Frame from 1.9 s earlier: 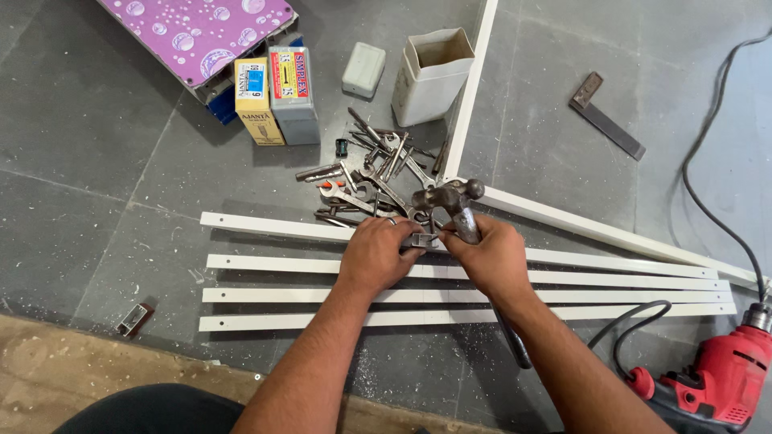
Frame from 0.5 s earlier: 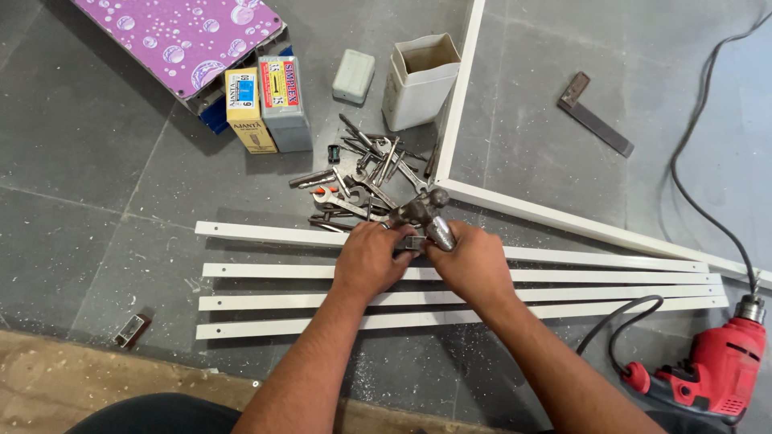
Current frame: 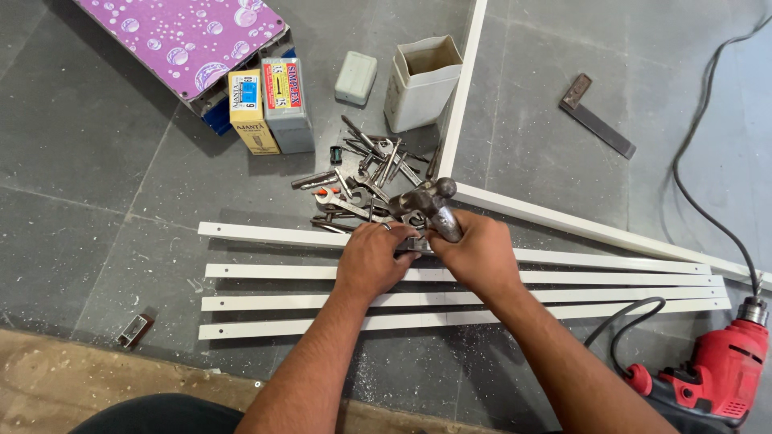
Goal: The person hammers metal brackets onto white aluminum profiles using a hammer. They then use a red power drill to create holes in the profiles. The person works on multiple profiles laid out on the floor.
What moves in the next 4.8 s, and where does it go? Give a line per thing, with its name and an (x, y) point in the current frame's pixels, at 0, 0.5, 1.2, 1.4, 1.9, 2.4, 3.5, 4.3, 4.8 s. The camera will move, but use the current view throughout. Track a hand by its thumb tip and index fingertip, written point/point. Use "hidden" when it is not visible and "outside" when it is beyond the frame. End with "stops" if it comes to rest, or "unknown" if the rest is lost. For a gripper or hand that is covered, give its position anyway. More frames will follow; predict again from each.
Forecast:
ball-peen hammer: (448, 227) (442, 229) (472, 261) (476, 238) (447, 233) (487, 342) (497, 375) stops
small metal bracket: (414, 245) (411, 244) (418, 245) (421, 245) (413, 243) (405, 222) (393, 221) hidden hidden
white aluminum profile: (456, 251) (456, 251) (456, 251) (456, 251) (456, 251) (456, 251) (466, 258) (465, 275) (465, 309)
white aluminum profile: (461, 276) (461, 276) (461, 276) (461, 276) (461, 276) (461, 276) (466, 268) (464, 284) (462, 296)
white aluminum profile: (461, 298) (461, 298) (461, 298) (461, 298) (461, 298) (461, 298) (465, 280) (463, 294) (461, 284)
white aluminum profile: (461, 318) (461, 318) (461, 318) (461, 318) (461, 318) (461, 318) (467, 291) (465, 305) (464, 270)
left hand: (416, 256)/(413, 233) (412, 256)/(410, 233) (416, 256)/(415, 233) (417, 255)/(415, 234) (421, 255)/(420, 230) (407, 239)/(398, 222) (389, 231)/(399, 210) (398, 331)/(381, 274) (417, 283)/(395, 257)
right hand: (432, 235)/(441, 233) (425, 243)/(438, 242) (455, 261)/(473, 242) (442, 250)/(462, 231) (432, 235)/(434, 231) (470, 365)/(484, 358) (478, 302)/(472, 232) (491, 316)/(470, 249) (489, 304)/(475, 259)

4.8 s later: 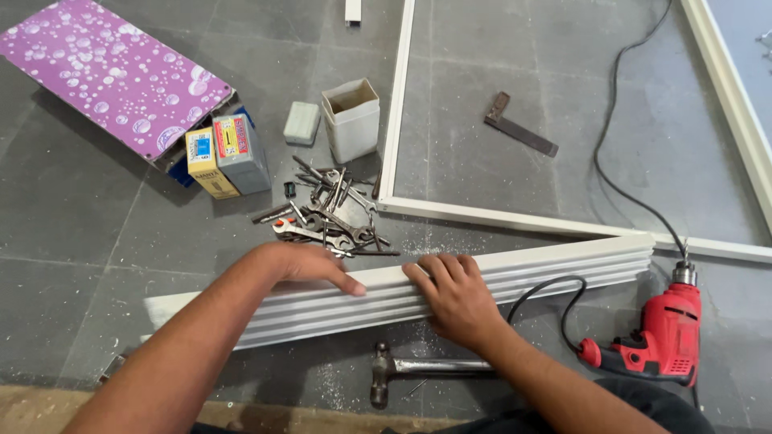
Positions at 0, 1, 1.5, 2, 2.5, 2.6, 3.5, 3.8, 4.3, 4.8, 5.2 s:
small metal bracket: hidden hidden hidden (341, 306) (387, 293) (389, 297) (386, 317) (390, 323) stops
white aluminum profile: (408, 315) (420, 311) (422, 312) (420, 313) (421, 314) (421, 314) (425, 320) stops
white aluminum profile: (407, 304) (420, 296) stops
white aluminum profile: (405, 293) (418, 286) stops
thin nail: hidden hidden hidden hidden hidden hidden hidden hidden (417, 285) (414, 284) (402, 296)
left hand: (357, 296)/(345, 277) (348, 339)/(334, 271) (354, 322)/(350, 317) (347, 291)/(354, 271) (391, 307)/(388, 286) (392, 310)/(388, 288) (383, 329)/(372, 310) (384, 334)/(377, 314) stops
right hand: (435, 308)/(410, 266) (418, 393)/(420, 382) (430, 317)/(433, 312) (429, 313)/(431, 307) (406, 307)/(405, 295) (409, 308)/(408, 296) (425, 322)/(428, 320) (425, 318)/(425, 312) (422, 290)/(419, 275) (419, 292)/(415, 277) (408, 302)/(405, 289)

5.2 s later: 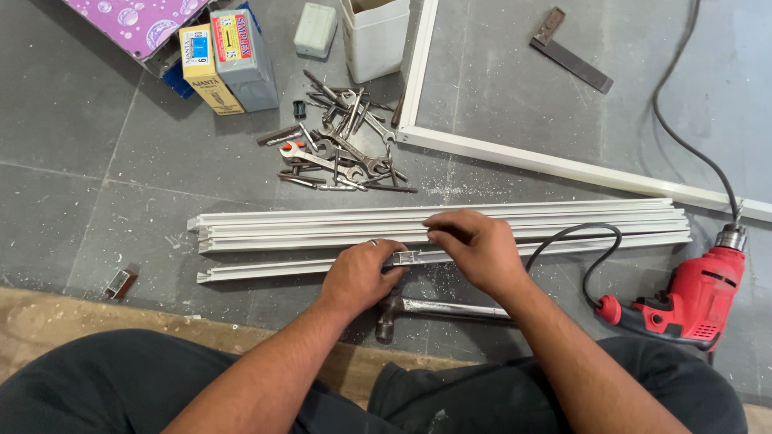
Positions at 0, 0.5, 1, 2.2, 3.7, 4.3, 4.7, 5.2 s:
ball-peen hammer: (449, 309) (449, 309) (449, 309) (499, 259) (434, 246) (435, 249) (488, 248) (437, 260)
left hand: (403, 271)/(400, 251) (404, 273)/(400, 248) (405, 272)/(401, 251) (402, 274)/(400, 251) (401, 276)/(397, 253) (400, 277)/(386, 264) (404, 274)/(401, 256) (407, 274)/(387, 262)
right hand: (433, 236)/(430, 222) (417, 260)/(412, 246) (439, 310)/(438, 291) (432, 258)/(445, 232) (411, 261)/(428, 257) (410, 264)/(430, 261) (451, 242)/(462, 208) (419, 278)/(443, 265)

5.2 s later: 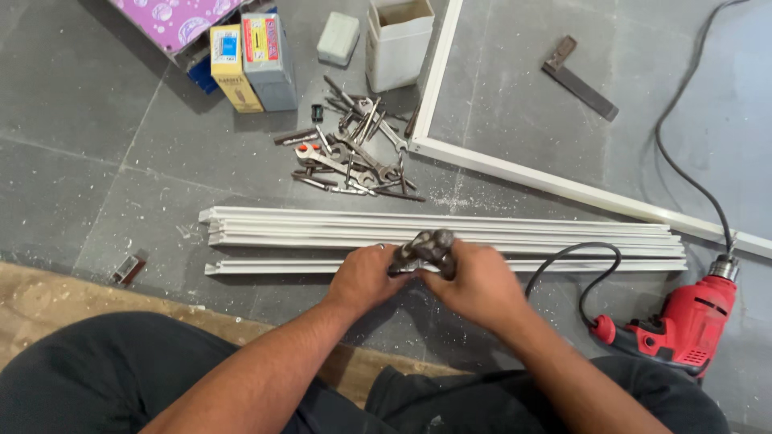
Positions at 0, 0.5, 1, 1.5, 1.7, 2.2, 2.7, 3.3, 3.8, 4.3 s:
ball-peen hammer: (444, 263) (438, 254) (447, 241) (520, 235) (517, 234) (512, 232) (508, 232) (506, 232) (495, 238) (466, 238)
small metal bracket: (408, 268) (403, 265) (408, 263) (407, 224) (403, 235) (409, 236) stops
thin nail: hidden hidden hidden (469, 215) (466, 216) (462, 216) (459, 216) (457, 217) (445, 223) hidden
left hand: (413, 275)/(394, 263) (407, 276)/(393, 259) (408, 274)/(405, 255) (406, 237)/(404, 217) (404, 247)/(401, 227) stops
right hand: (426, 279)/(450, 268) (417, 268)/(437, 268) (426, 253)/(440, 251) (481, 212)/(488, 214) (478, 213)/(486, 217) (474, 214)/(481, 218) (471, 215)/(478, 219) (468, 216)/(475, 219) (456, 224)/(467, 225) (432, 237)/(444, 236)

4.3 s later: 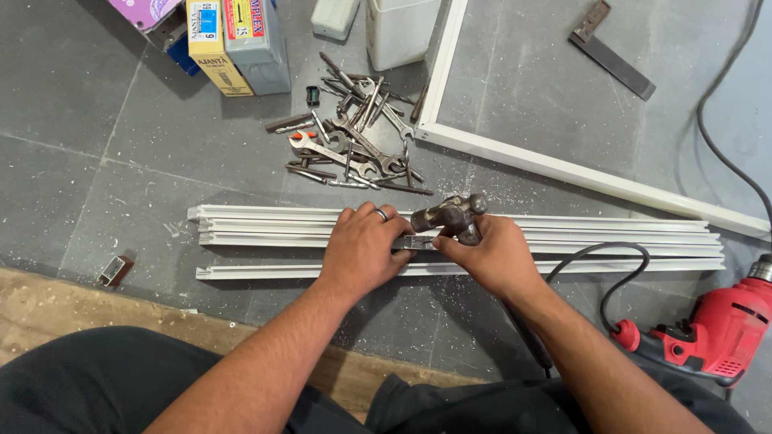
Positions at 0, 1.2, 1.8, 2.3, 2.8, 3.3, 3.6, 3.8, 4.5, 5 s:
ball-peen hammer: (476, 245) (464, 247) (455, 244) (500, 232) (502, 232) (510, 234) (510, 233) (510, 235) (501, 240) (458, 250)
left hand: (407, 258)/(406, 234) (407, 260)/(401, 236) (407, 261)/(396, 237) (407, 264)/(403, 242) (402, 256)/(404, 241) (416, 266)/(411, 244) (412, 264)/(408, 241) (412, 264)/(409, 242) (415, 264)/(410, 244) (414, 267)/(394, 251)
right hand: (438, 244)/(452, 241) (436, 253)/(463, 252) (437, 248)/(450, 247) (470, 220)/(477, 215) (470, 219)/(477, 214) (475, 213)/(479, 210) (475, 214)/(481, 212) (475, 213)/(481, 211) (465, 224)/(472, 219) (433, 255)/(450, 254)

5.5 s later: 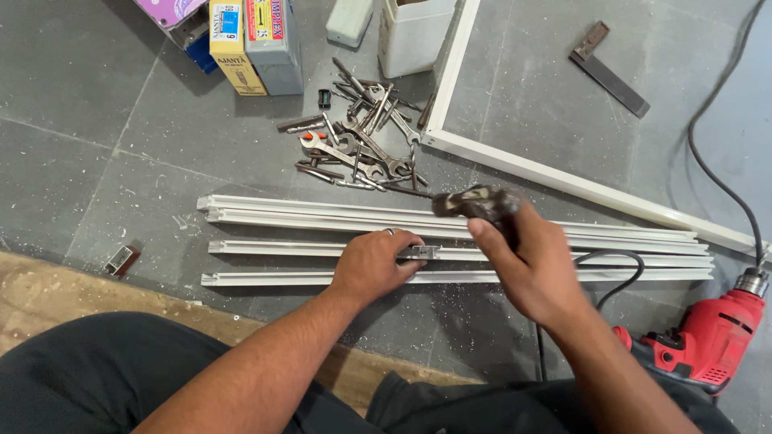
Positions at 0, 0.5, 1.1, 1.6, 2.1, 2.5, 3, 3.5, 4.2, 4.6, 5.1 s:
ball-peen hammer: (513, 239) (507, 267) (448, 253) (519, 225) (520, 220) (519, 221) (516, 220) (516, 221) (499, 227) (472, 228) (506, 217)
small metal bracket: (421, 253) (424, 253) (410, 258) (427, 243) (413, 222) (419, 221) (420, 226) stops
thin nail: hidden hidden hidden (464, 213) (467, 209) (467, 209) (466, 211) (465, 212) (450, 221) hidden hidden
left hand: (420, 264)/(418, 244) (420, 266)/(413, 244) (423, 266)/(406, 250) (428, 257)/(420, 230) (412, 232)/(405, 212) (421, 235)/(412, 214) (414, 239)/(409, 219) (418, 239)/(413, 219) (414, 243)/(412, 223) stops
right hand: (479, 227)/(490, 223) (452, 265)/(466, 232) (432, 263)/(446, 256) (480, 213)/(487, 211) (482, 209)/(488, 207) (481, 211)/(487, 211) (479, 211)/(484, 212) (479, 211)/(484, 209) (463, 222)/(471, 220) (441, 229)/(454, 222) (472, 205)/(491, 212)

